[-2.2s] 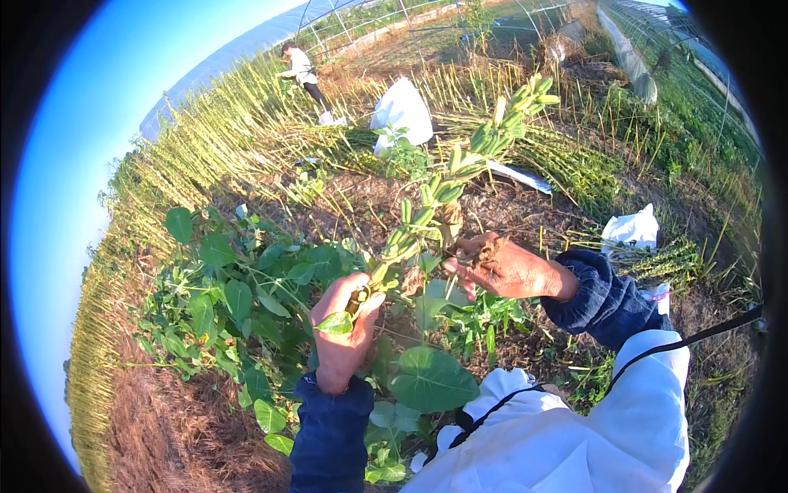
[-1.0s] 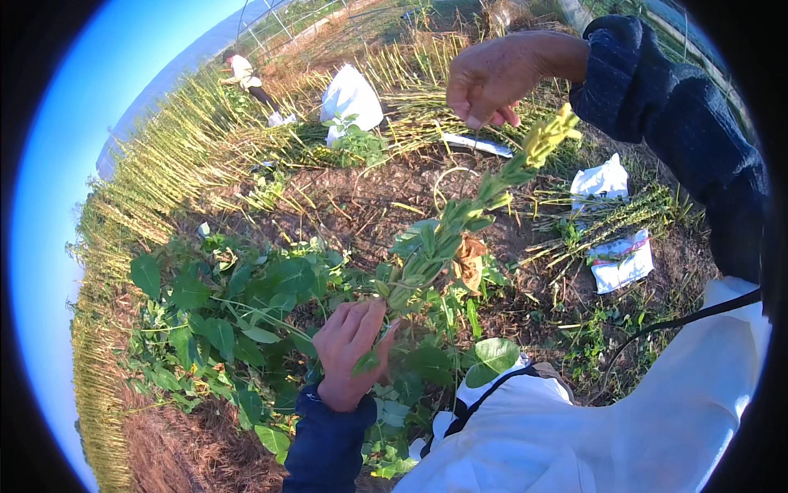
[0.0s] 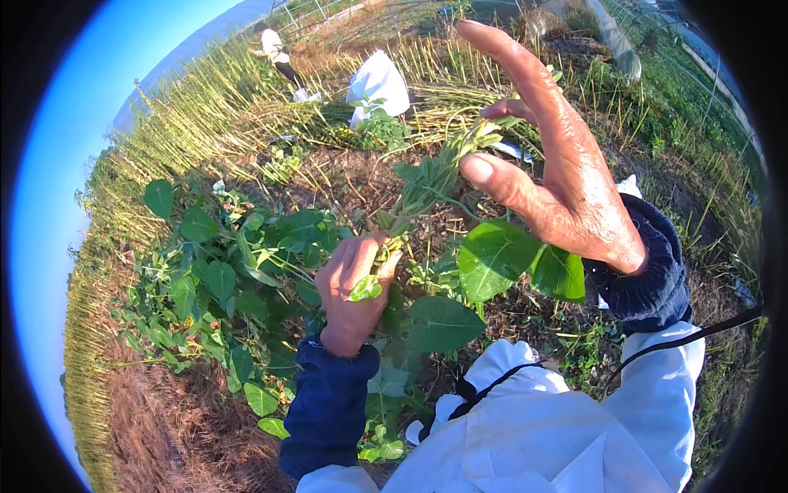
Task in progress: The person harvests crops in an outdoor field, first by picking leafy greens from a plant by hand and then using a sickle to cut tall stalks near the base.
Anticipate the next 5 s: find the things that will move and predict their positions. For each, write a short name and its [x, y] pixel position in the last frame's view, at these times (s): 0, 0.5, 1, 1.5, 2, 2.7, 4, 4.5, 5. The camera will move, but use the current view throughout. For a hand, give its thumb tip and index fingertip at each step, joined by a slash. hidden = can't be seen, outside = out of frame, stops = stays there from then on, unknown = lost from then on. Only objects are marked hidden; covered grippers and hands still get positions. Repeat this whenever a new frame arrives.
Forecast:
sesame stalk with green pods: [437, 175] [448, 170] [458, 175] [464, 192] [420, 156] [402, 136] [440, 179] [388, 148] [374, 159]
vine sprig with broad green leaves: [499, 259] [499, 259] [461, 280] [560, 62] [653, 77] hidden hidden hidden hidden
left hand: [392, 256]/[382, 238] [402, 247]/[394, 233] [411, 250]/[405, 239] [417, 263]/[412, 243] [391, 238]/[376, 225] [369, 224]/[356, 215] [411, 247]/[406, 219] [360, 240]/[350, 222] [322, 274]/[290, 244]
right hand: [486, 159]/[472, 35] [452, 215]/[442, 172] [480, 184]/[475, 180] [480, 86]/[481, 76] [666, 62]/[663, 63] [441, 148]/[441, 164] [427, 109]/[430, 99] [392, 211]/[379, 166] [427, 214]/[431, 214]

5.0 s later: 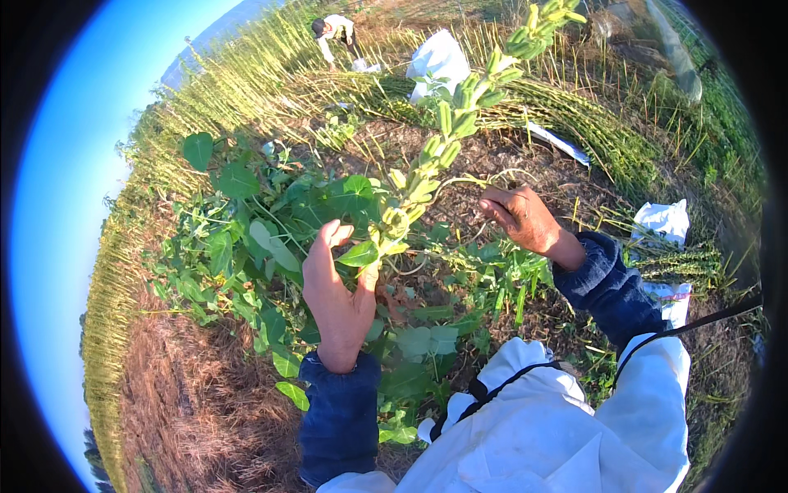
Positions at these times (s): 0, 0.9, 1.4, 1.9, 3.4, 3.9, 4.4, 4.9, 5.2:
sesame stalk with green pods: [443, 145] [501, 186] [497, 211] [415, 164] [341, 235] [341, 235] [369, 276] [433, 182] [408, 223]
vine strand with dry brown leaves: [465, 185] [596, 309] [406, 136] hidden [442, 96] hidden hidden hidden hidden
tangled leafy green vine: [259, 240] [259, 240] [259, 240] [259, 240] [212, 347] [221, 314] [252, 269] [261, 283] [261, 283]
left hand: [367, 257]/[337, 221] [420, 258]/[418, 242] [433, 279]/[419, 254] [349, 217]/[357, 219] [295, 343]/[249, 342] [274, 293]/[291, 287] [271, 257]/[277, 257] [358, 274]/[364, 268] [343, 290]/[356, 281]
right hand: [482, 208]/[486, 208] [611, 294]/[602, 297] [407, 46]/[390, 32] outside [541, 14]/[471, 14] [121, 267]/[111, 239] [395, 280]/[369, 265] [458, 228]/[436, 203] [417, 312]/[388, 291]

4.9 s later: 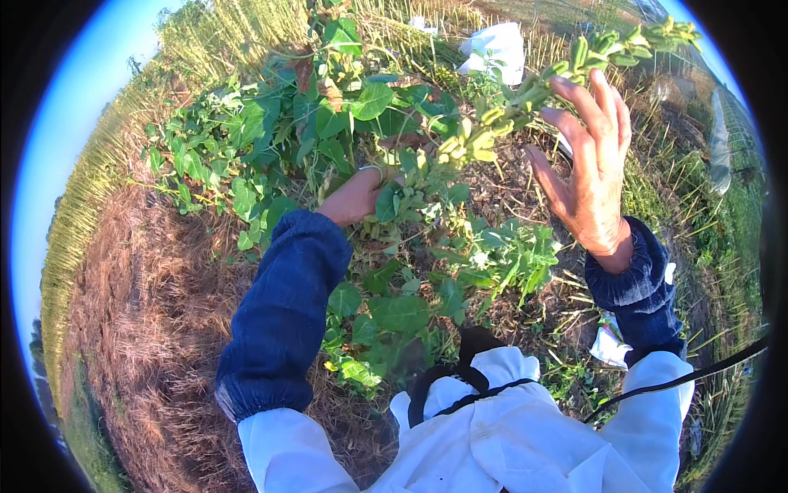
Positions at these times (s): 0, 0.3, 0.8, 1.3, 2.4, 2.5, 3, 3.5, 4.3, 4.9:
sesame stalk with green pods: [505, 123] [465, 150] [240, 150] [138, 243] [278, 141] [278, 143] [313, 141] [437, 167] [437, 167] [283, 138]
vine strand with dry brown leaves: hidden hidden hidden hidden hidden hidden hidden [452, 259] [443, 281] [228, 93]
tangled leafy green vine: [326, 123] [326, 123] [352, 152] [340, 178] [332, 136] [332, 136] [251, 161] [298, 181] [363, 166] [363, 166]
left hand: [398, 180]/[400, 179] [376, 191]/[387, 190] [230, 211]/[233, 204] [159, 256]/[159, 249] [251, 144]/[268, 130] [260, 142]/[274, 124] [135, 194]/[138, 187] [210, 328]/[211, 326] [363, 330]/[364, 322] [236, 101]/[253, 98]
right hand: [544, 153]/[549, 117] [445, 236]/[428, 203] [501, 235]/[495, 224] [505, 206]/[491, 193] [320, 165]/[298, 165] [296, 167]/[273, 167] [322, 138]/[311, 143] [506, 225]/[509, 237] [486, 282]/[460, 285] [296, 140]/[279, 132]

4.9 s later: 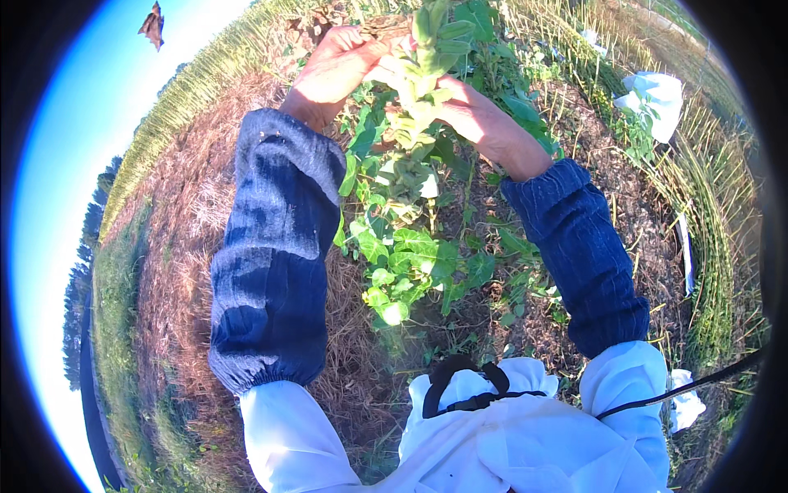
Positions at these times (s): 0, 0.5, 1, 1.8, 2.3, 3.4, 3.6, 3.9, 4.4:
sesame stalk with green pods: [421, 92] [415, 106] [379, 127] [379, 127] [379, 127] [368, 187] [358, 200] [369, 227] [327, 236]
vine strand with dry brown leaves: [376, 35] [563, 200] [616, 363] hidden hidden hidden hidden hidden hidden
left hand: [381, 45]/[399, 47] [456, 156]/[432, 110] [496, 268]/[488, 251] [512, 388]/[517, 380] [428, 332]/[420, 321] [434, 281]/[438, 282] [428, 277]/[434, 280] [407, 277]/[417, 282] [392, 273]/[400, 284]
right hand: [429, 100]/[417, 87] [603, 190]/[594, 197] [644, 367]/[634, 371] [514, 302]/[509, 305] [450, 339]/[446, 325] [597, 371]/[610, 363] [609, 376]/[622, 369] [643, 318]/[650, 313] [670, 294]/[669, 292]

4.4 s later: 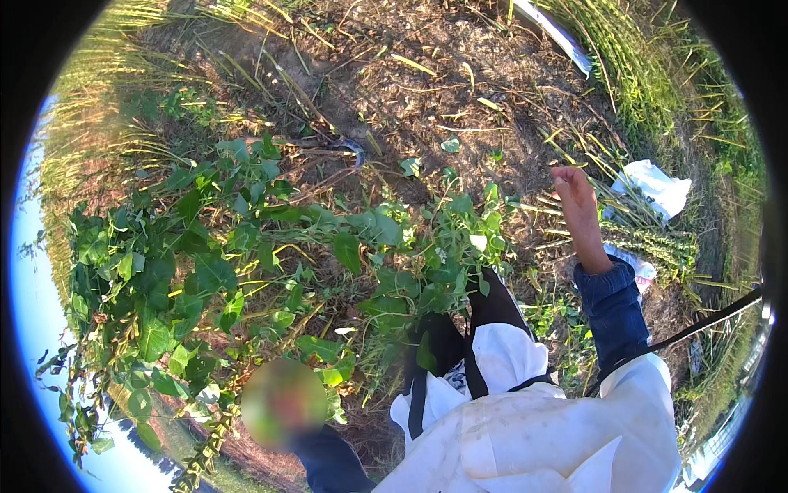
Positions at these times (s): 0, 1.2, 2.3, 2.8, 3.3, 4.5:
sesame stalk with green pods: [215, 438] [231, 476] hidden hidden [233, 435] [233, 435]
sickle with long wooden handle: [314, 117] [314, 117] [309, 142] [289, 89] [338, 106] [288, 339]
left hand: [264, 393]/[275, 393] [277, 405]/[283, 406] [283, 397]/[288, 392] [292, 386]/[296, 378] [292, 388]/[293, 381] [307, 355]/[299, 354]
right hand: [556, 179]/[555, 171] [266, 6]/[264, 5] [324, 150]/[322, 152] [318, 109]/[310, 115] [364, 73]/[353, 60] [312, 320]/[325, 294]

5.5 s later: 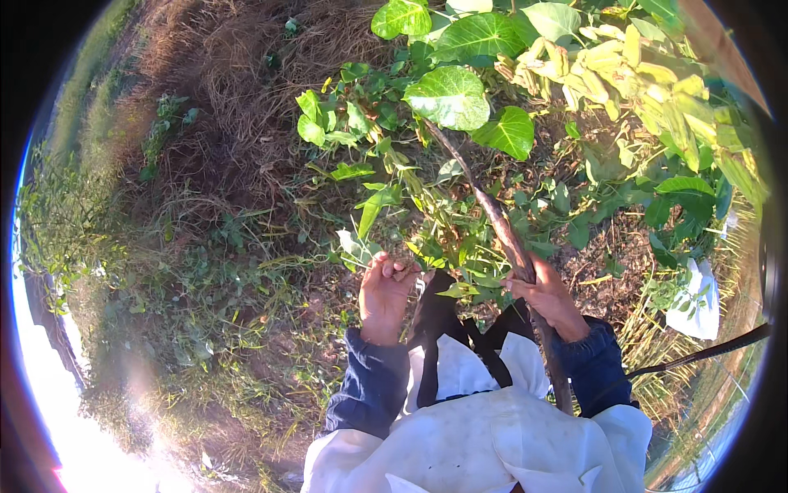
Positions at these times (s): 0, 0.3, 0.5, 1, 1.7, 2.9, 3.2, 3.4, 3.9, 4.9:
tangled leafy green vine: [566, 111] [566, 111] [566, 111] [566, 111] [566, 111] [575, 122] [616, 127] [616, 151] [597, 210] [506, 274]
sickle with long wooden handle: [508, 240] [520, 226] [544, 256] [574, 297] [508, 383] [459, 341] [459, 341] hidden hidden hidden
left hand: [375, 261]/[380, 256] [370, 269]/[376, 264] [366, 268]/[372, 264] [392, 238]/[400, 238] outside [161, 74]/[172, 79] [263, 196]/[262, 172] [314, 255]/[317, 252] [455, 210]/[462, 204] [401, 246]/[417, 237]
right hand: [512, 284]/[512, 259] [526, 269]/[530, 250] [541, 284]/[546, 276] [562, 328]/[564, 314] [480, 391]/[490, 388] [584, 237]/[603, 230] [630, 257]/[641, 252] [620, 292]/[639, 274] [565, 362]/[579, 335] [468, 384]/[480, 373]

